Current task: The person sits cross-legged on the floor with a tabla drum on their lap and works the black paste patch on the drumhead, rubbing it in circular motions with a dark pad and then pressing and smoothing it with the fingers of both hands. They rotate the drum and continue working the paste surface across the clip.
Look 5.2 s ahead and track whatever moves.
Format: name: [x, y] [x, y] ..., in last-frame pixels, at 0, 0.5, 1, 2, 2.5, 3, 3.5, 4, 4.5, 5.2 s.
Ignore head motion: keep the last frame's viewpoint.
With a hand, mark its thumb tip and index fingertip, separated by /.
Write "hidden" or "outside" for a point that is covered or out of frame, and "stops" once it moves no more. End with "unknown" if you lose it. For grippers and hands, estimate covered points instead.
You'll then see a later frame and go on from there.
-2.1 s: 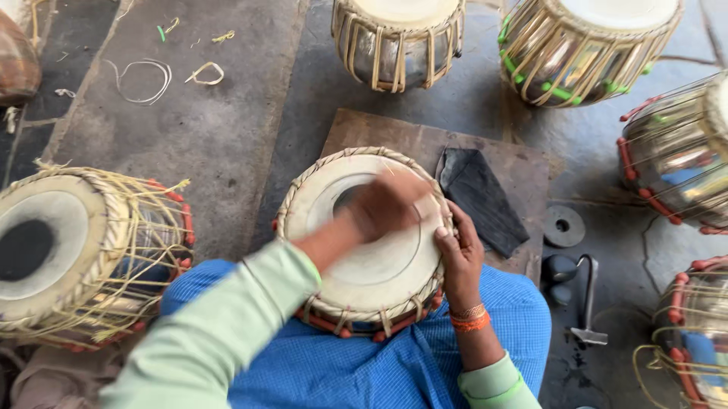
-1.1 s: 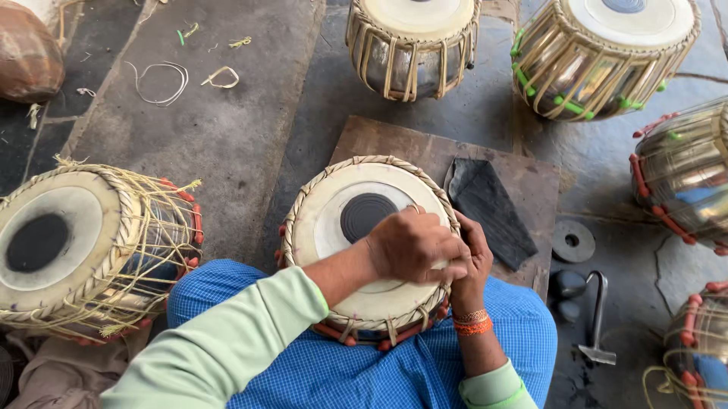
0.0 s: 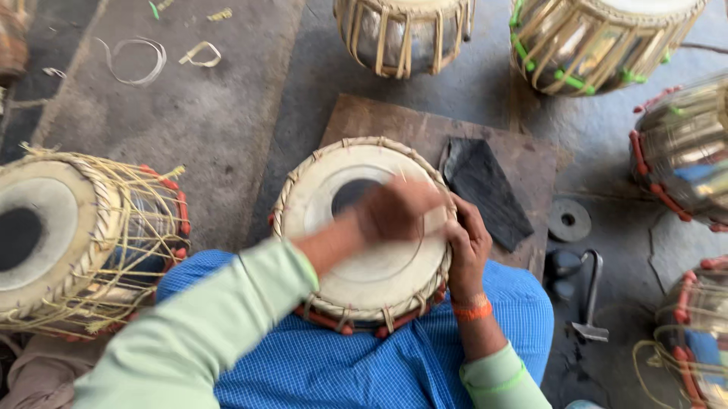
left hand: [433, 205]/[431, 185] [421, 176]/[415, 157] [436, 220]/[433, 198] [440, 217]/[429, 193] [429, 193]/[415, 170] [427, 178]/[415, 160] [425, 197]/[416, 177] [387, 184]/[370, 167] [377, 205]/[363, 194] [398, 228]/[385, 210]

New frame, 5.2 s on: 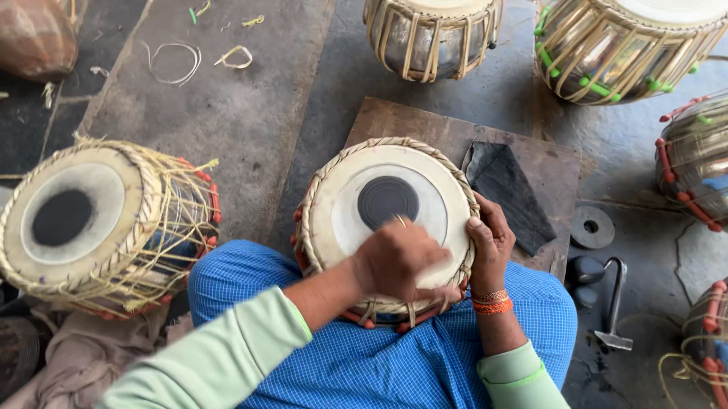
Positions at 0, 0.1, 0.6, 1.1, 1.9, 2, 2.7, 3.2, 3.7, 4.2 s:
tabla drum with black centre patch and red base ring: [388, 231] [389, 230] [388, 230] [386, 229] [385, 230] [388, 234] [388, 228] [388, 226] [411, 241] [415, 244]
left hand: [423, 227]/[410, 208] [420, 203]/[406, 183] [417, 197]/[402, 169] [434, 233]/[426, 201] [432, 198]/[423, 174] [424, 170]/[412, 148] [445, 170]/[446, 151] [474, 192]/[478, 136] [387, 169]/[393, 151] [386, 168]/[396, 154]
right hand: [477, 223]/[472, 196] [474, 222]/[469, 198] [476, 224]/[472, 197] [471, 224]/[467, 197] [471, 224]/[467, 197] [471, 222]/[468, 196] [474, 215]/[470, 192] [432, 214]/[438, 180] [397, 169]/[412, 170] [363, 243]/[378, 232]

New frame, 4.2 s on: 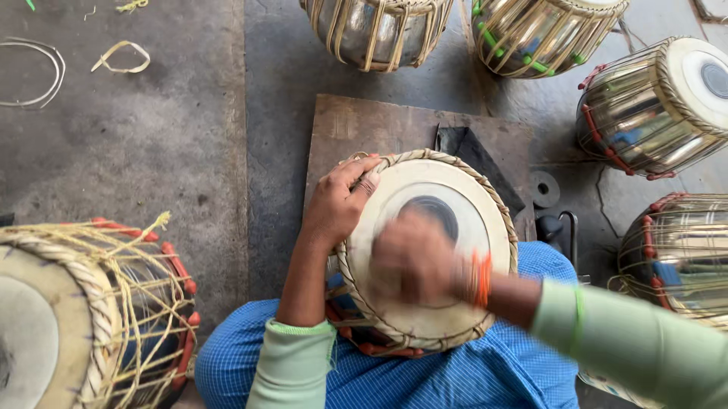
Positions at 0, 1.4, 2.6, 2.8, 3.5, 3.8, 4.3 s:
tabla drum with black centre patch and red base ring: [423, 251] [417, 255] [414, 250] stops
left hand: [375, 177]/[376, 158] [357, 175]/[362, 162] [366, 186]/[363, 159] [364, 188]/[357, 163] [378, 168]/[381, 147] [379, 170]/[369, 148] [387, 166]/[387, 149]
right hand: [377, 266]/[395, 252] [378, 241]/[380, 225] [392, 214]/[414, 208] [391, 272]/[414, 262] [381, 271]/[397, 263] [401, 258]/[409, 245] [407, 238]/[427, 236]

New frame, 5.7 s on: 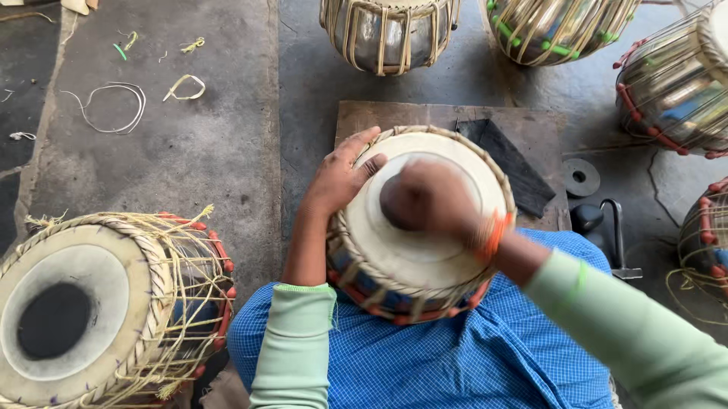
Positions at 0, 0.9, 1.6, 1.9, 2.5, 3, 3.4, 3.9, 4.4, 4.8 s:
tabla drum with black centre patch and red base ring: [419, 224] [431, 229] [434, 231] [440, 223] [430, 227] [436, 229] [435, 229] [431, 226] [433, 225] [439, 224]
left hand: [383, 155]/[372, 125] [386, 170]/[366, 131] [370, 162]/[377, 149] [370, 162]/[371, 148] [374, 164]/[372, 145] [369, 163]/[377, 152] [364, 164]/[372, 154] [365, 160]/[369, 147] [394, 176]/[367, 143] [405, 169]/[382, 138]
right hand: [394, 259]/[401, 244] [383, 280]/[399, 266] [384, 230]/[382, 219] [387, 230]/[389, 222] [397, 211]/[402, 202] [381, 257]/[371, 246] [375, 263]/[366, 250] [392, 199]/[400, 193] [407, 273]/[414, 262] [411, 264]/[428, 255]

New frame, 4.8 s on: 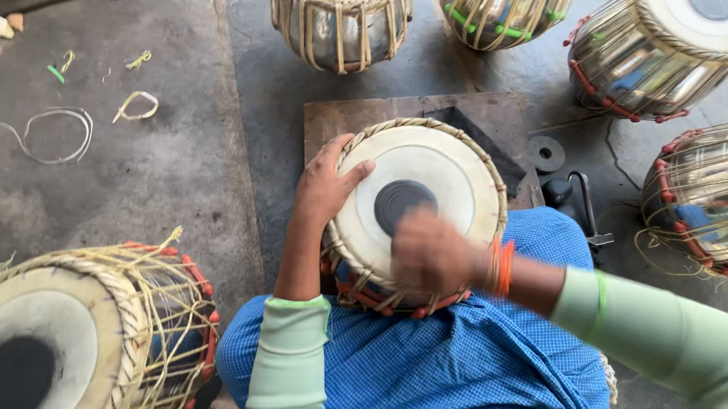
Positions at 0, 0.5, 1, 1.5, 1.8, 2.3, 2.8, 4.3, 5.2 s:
left hand: [375, 165]/[348, 136] [367, 170]/[336, 143] [364, 175]/[336, 148] [365, 173]/[340, 145] [359, 169]/[340, 145] [347, 162]/[342, 148] [337, 161]/[341, 148] [334, 159]/[336, 149] [330, 160]/[332, 154]
right hand: [394, 260]/[409, 248] [407, 259]/[413, 250] [403, 248]/[400, 232] [379, 208]/[385, 197] [378, 199]/[372, 182] [356, 191]/[361, 179] [360, 261]/[357, 247] [335, 197]/[338, 185] [348, 226]/[340, 216]

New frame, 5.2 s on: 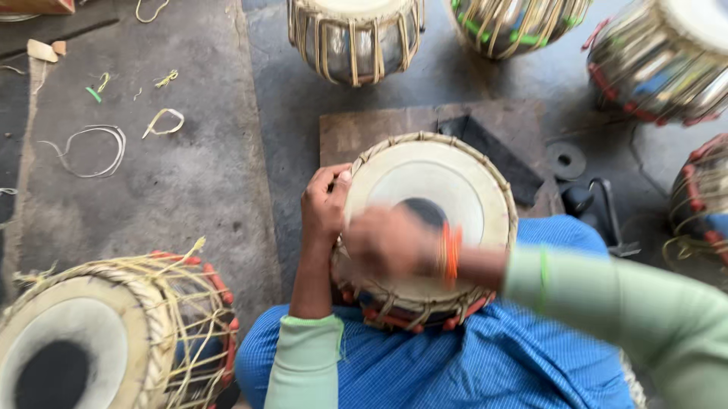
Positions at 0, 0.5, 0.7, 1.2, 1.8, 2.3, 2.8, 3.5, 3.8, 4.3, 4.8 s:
left hand: [346, 173]/[348, 166] [348, 170]/[349, 164] [346, 169]/[348, 164] [352, 174]/[347, 163] [366, 165]/[361, 161] [362, 181]/[343, 167] [376, 178]/[357, 163] [378, 181]/[358, 166] [369, 177]/[355, 164] [355, 183]/[353, 167] [350, 181]/[355, 171]
right hand: [364, 238]/[356, 227] [364, 231]/[371, 222] [362, 206]/[382, 201] [395, 263]/[397, 250] [410, 247]/[419, 243] [410, 253]/[412, 248] [384, 183]/[404, 182] [391, 183]/[404, 180] [389, 219]/[402, 213] [382, 189]/[392, 184] [389, 222]/[395, 216]

